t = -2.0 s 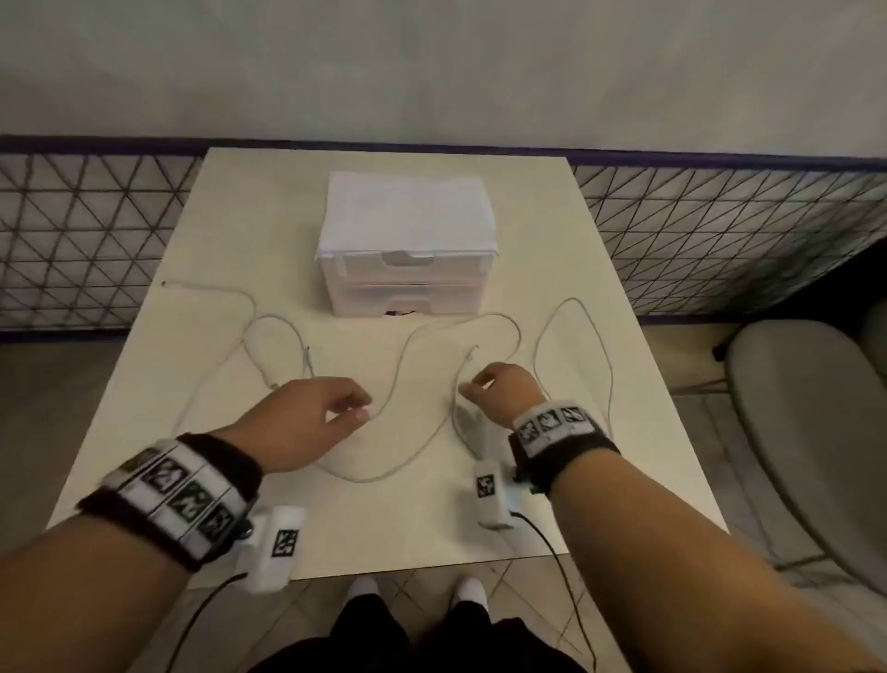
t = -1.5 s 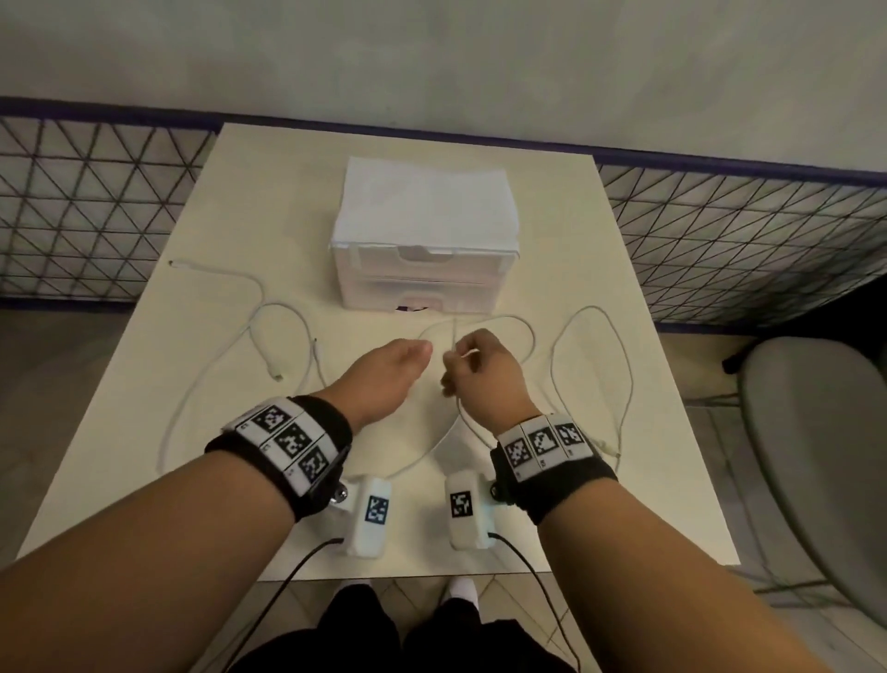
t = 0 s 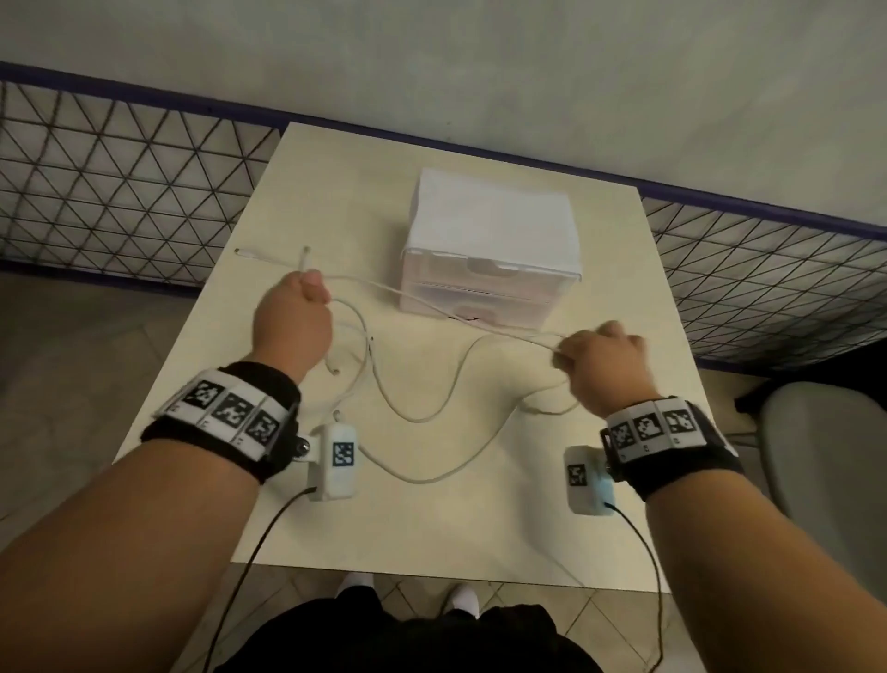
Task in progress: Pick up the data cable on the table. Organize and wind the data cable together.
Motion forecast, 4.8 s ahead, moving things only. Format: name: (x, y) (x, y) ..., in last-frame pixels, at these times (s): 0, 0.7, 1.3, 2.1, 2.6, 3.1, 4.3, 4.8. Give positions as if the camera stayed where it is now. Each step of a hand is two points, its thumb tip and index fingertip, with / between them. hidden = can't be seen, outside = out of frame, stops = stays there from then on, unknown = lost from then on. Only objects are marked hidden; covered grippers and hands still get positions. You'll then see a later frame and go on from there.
white data cables: (450, 318) (410, 361) (434, 335) (463, 390) (509, 359) (512, 345) (380, 303) (479, 325)
left hand: (305, 277)/(323, 296) (344, 290)/(367, 298) (405, 287)/(433, 287) (507, 291)/(518, 323) (493, 213)/(496, 269) (460, 185)/(456, 235) (306, 153)/(330, 198) (478, 214)/(490, 236)
right hand: (566, 359)/(556, 362) (408, 408)/(403, 402) (452, 356)/(448, 353) (465, 340)/(440, 329) (554, 390)/(545, 383) (583, 373)/(571, 339) (441, 303)/(438, 317) (555, 153)/(554, 175)

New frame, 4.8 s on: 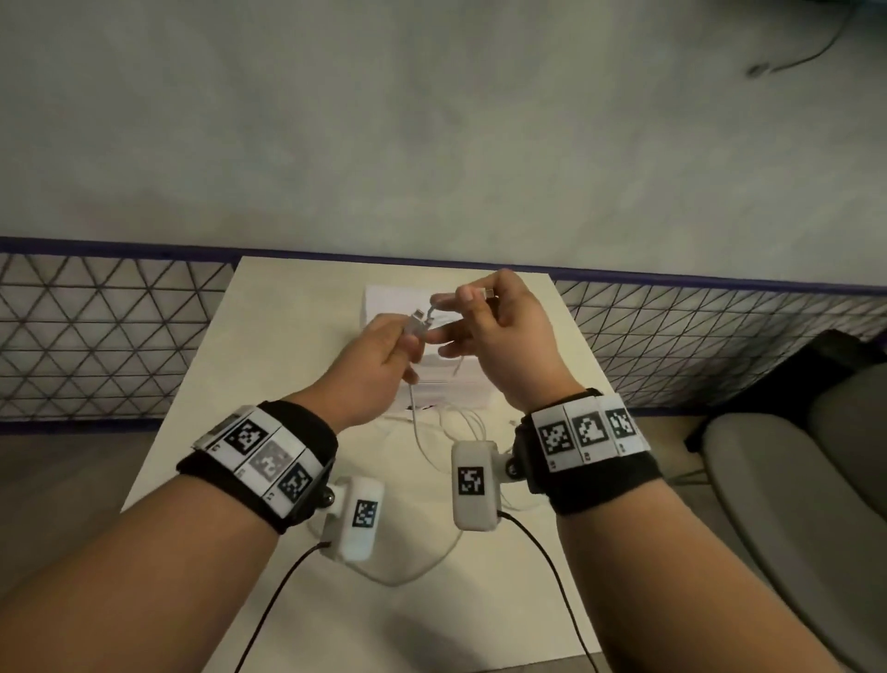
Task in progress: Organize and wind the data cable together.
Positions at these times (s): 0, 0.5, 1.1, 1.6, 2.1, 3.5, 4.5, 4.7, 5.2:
white data cables: (430, 413) (462, 406) (445, 459) (442, 449) (447, 444) (451, 408) (482, 403) (450, 393) (453, 388)
left hand: (416, 326)/(428, 341) (410, 405)/(417, 426) (342, 466)/(334, 463) (421, 372)/(437, 392) (449, 358)/(476, 359) (454, 362)/(459, 388) (388, 366)/(393, 389) (430, 371)/(430, 400) (367, 329)/(371, 353)
right hand: (462, 282)/(464, 296) (522, 302)/(533, 305) (591, 305)/(582, 301) (469, 376)/(465, 372) (455, 376)/(478, 373) (470, 400)/(467, 412) (558, 418)/(539, 386) (452, 418)/(443, 361) (518, 428)/(523, 436)

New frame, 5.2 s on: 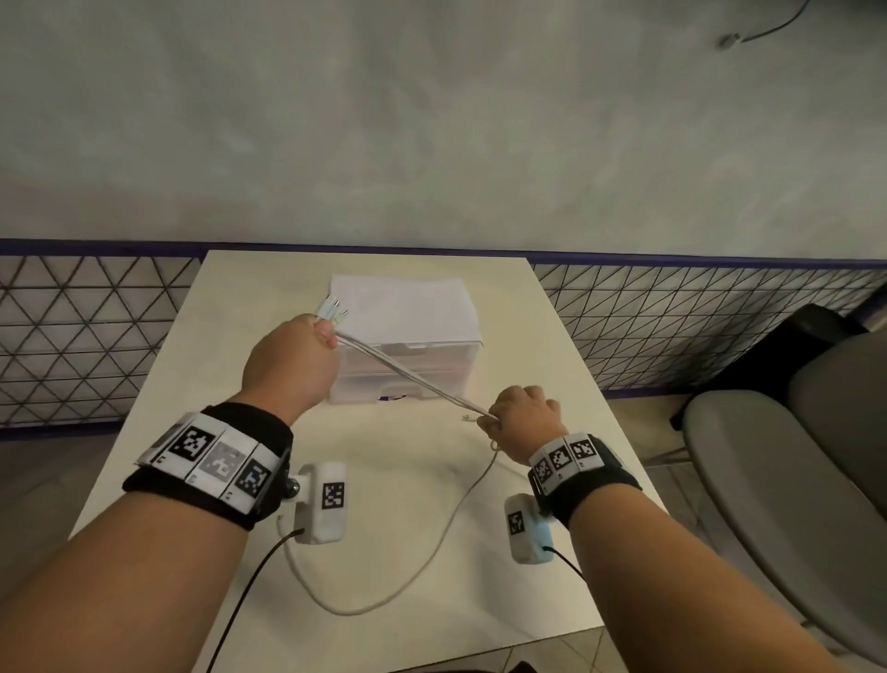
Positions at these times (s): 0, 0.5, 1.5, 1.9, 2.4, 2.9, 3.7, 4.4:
white data cables: (416, 377) (446, 335) (500, 386) (427, 411) (416, 426) (413, 440) (365, 379) (359, 399)
left hand: (318, 320)/(326, 345) (320, 303)/(329, 327) (386, 364)/(394, 387) (403, 348)/(412, 382) (414, 366)/(423, 407) (418, 359)/(437, 387) (313, 304)/(338, 313) (279, 275)/(308, 290)
right hand: (485, 415)/(493, 423) (524, 371)/(544, 377) (530, 442)/(526, 426) (439, 386)/(428, 339) (405, 363)/(385, 337) (409, 347)/(400, 347) (386, 396)/(384, 421) (427, 395)/(422, 405)

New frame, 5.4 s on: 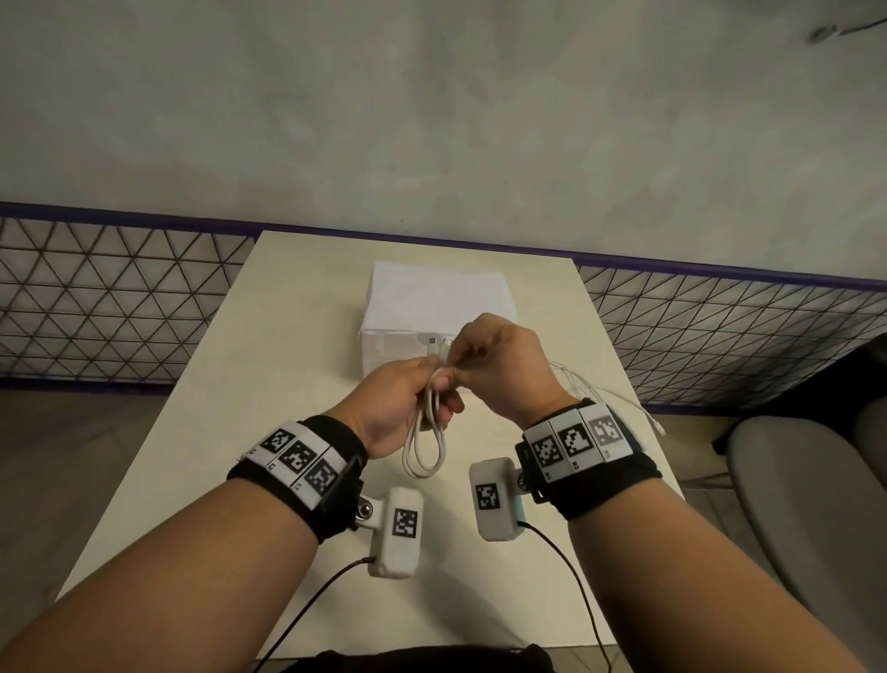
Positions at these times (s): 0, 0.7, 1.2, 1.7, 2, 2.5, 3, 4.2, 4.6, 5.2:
white data cables: (425, 423) (410, 410) (408, 344) (434, 366) (431, 372) (385, 351) (353, 337) (442, 371) (437, 400) (440, 385)
left hand: (445, 367)/(448, 384) (438, 335)/(451, 371) (369, 289)/(401, 315) (420, 327)/(457, 339) (417, 326)/(465, 330) (358, 298)/(386, 320) (310, 295)/(341, 306) (432, 333)/(460, 341) (450, 337)/(446, 377) (445, 356)/(455, 386)
right hand: (434, 381)/(451, 369) (447, 371)/(468, 351) (459, 357)/(458, 356) (440, 330)/(442, 337) (430, 331)/(433, 335) (420, 394)/(423, 383) (441, 385)/(434, 384) (442, 369)/(430, 357) (451, 366)/(465, 354) (460, 316)/(468, 318)

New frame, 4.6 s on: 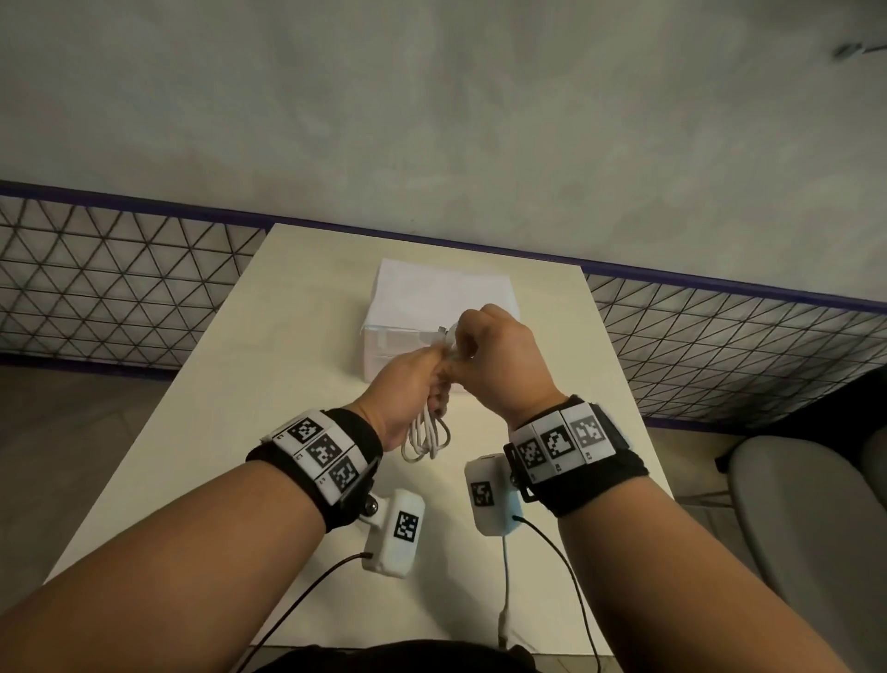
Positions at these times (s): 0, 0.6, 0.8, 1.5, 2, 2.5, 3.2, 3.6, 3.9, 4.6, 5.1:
white data cables: (432, 398) (437, 384) (420, 386) (417, 352) (417, 365) (415, 366) (373, 339) (359, 331) (383, 319) (413, 326) (420, 336)
left hand: (449, 337)/(443, 376) (443, 356)/(452, 385) (420, 334)/(431, 369) (409, 315)/(431, 337) (415, 325)/(430, 349) (409, 323)/(437, 345) (352, 292)/(375, 307) (326, 296)/(350, 305) (366, 290)/(378, 297) (410, 301)/(422, 307) (412, 304)/(432, 315)
right hand: (448, 366)/(463, 354) (460, 316)/(468, 319) (458, 316)/(469, 323) (428, 341)/(428, 342) (426, 356)/(417, 362) (430, 372)/(416, 356) (432, 383)/(442, 376) (430, 403)/(414, 386) (447, 398)/(429, 394) (422, 374)/(436, 346) (432, 371)/(437, 347)

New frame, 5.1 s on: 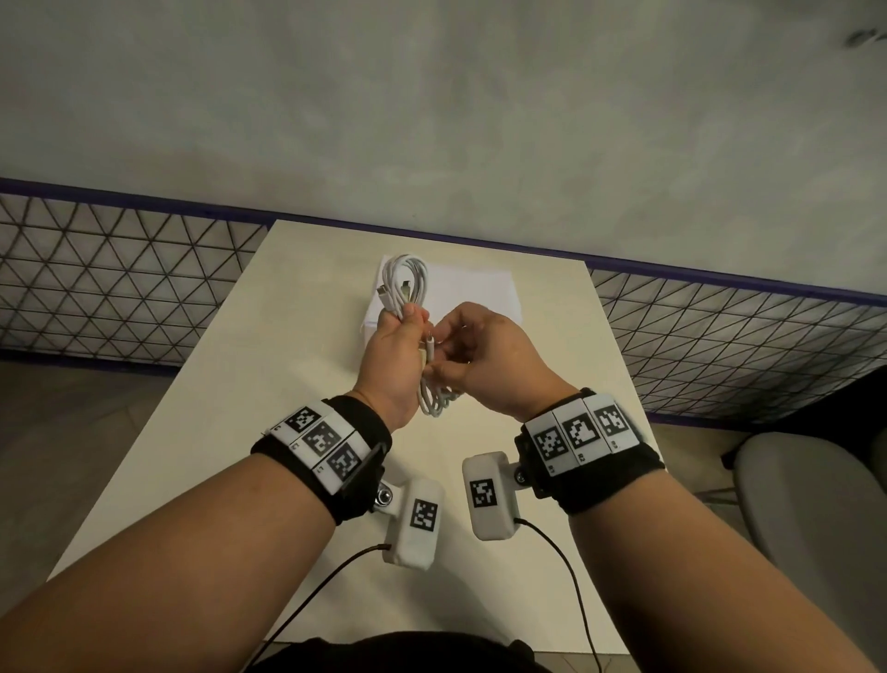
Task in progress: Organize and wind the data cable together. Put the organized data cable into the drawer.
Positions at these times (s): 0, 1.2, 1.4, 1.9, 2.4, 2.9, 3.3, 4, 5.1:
white data cables: (419, 333) (433, 342) (448, 354) (447, 365) (444, 383) (453, 380) (449, 378) (454, 393) (471, 367)
left hand: (410, 301)/(431, 312) (439, 314)/(451, 336) (456, 320)/(480, 334) (441, 290)/(440, 293) (416, 311)/(425, 298) (465, 333)/(419, 314) (439, 318)/(413, 308) (404, 318)/(426, 339) (443, 423)/(441, 391)
right hand: (431, 369)/(436, 344) (427, 403)/(430, 364) (430, 419)/(429, 396) (451, 418)/(448, 416) (427, 418)/(440, 434) (449, 415)/(449, 420) (441, 411)/(456, 424) (454, 421)/(464, 439) (490, 384)/(494, 378)

